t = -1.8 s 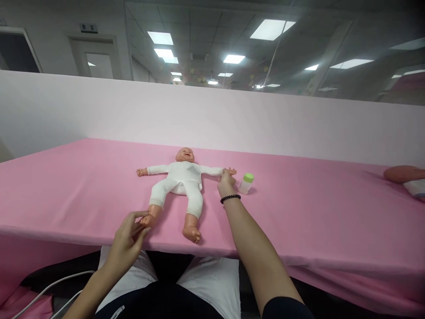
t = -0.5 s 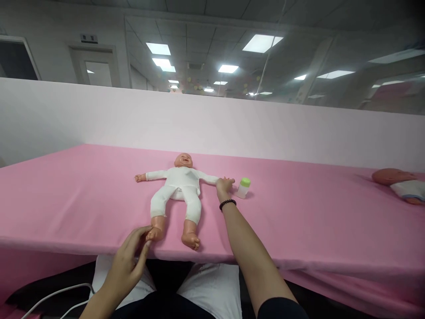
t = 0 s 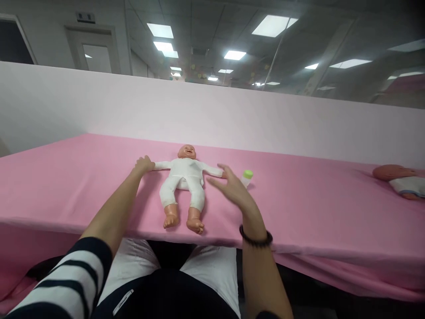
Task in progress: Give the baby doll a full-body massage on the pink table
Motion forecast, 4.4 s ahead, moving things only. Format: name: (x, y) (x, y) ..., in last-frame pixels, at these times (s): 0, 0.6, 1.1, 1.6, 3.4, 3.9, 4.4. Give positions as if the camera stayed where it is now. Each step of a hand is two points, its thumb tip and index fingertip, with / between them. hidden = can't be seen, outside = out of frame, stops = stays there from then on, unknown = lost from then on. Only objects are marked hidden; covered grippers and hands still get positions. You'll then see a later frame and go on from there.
left hand: (155, 165)/(149, 160) (155, 157)/(148, 156) (177, 161)/(179, 157) (156, 159)/(153, 158) (155, 158)/(152, 158) (176, 168)/(180, 163) (158, 159)/(153, 157)
right hand: (208, 180)/(216, 165) (202, 216)/(207, 209) (189, 175)/(182, 167) (214, 222)/(210, 207) (216, 218)/(216, 208) (194, 188)/(191, 180) (227, 216)/(222, 209)

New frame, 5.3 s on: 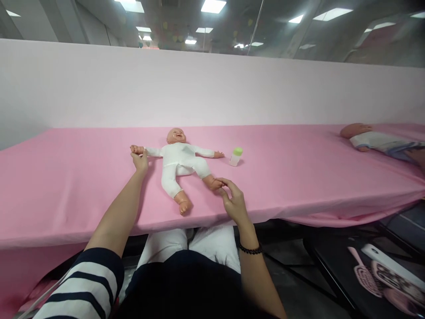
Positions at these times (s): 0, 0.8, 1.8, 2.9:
right hand: (220, 187)/(217, 180) (218, 193)/(213, 184) (214, 199)/(212, 192) (216, 198)/(213, 190)

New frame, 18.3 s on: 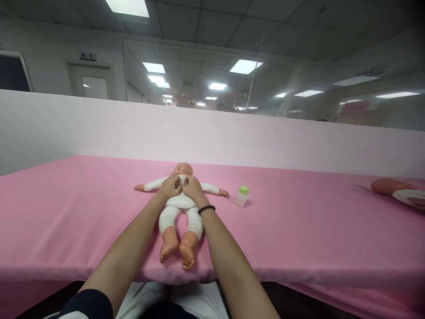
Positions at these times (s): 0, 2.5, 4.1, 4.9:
left hand: (179, 186)/(180, 185) (180, 195)/(179, 195) (173, 182)/(169, 183) (180, 190)/(180, 191)
right hand: (185, 185)/(184, 184) (185, 195)/(184, 196) (196, 182)/(197, 182) (185, 192)/(184, 192)

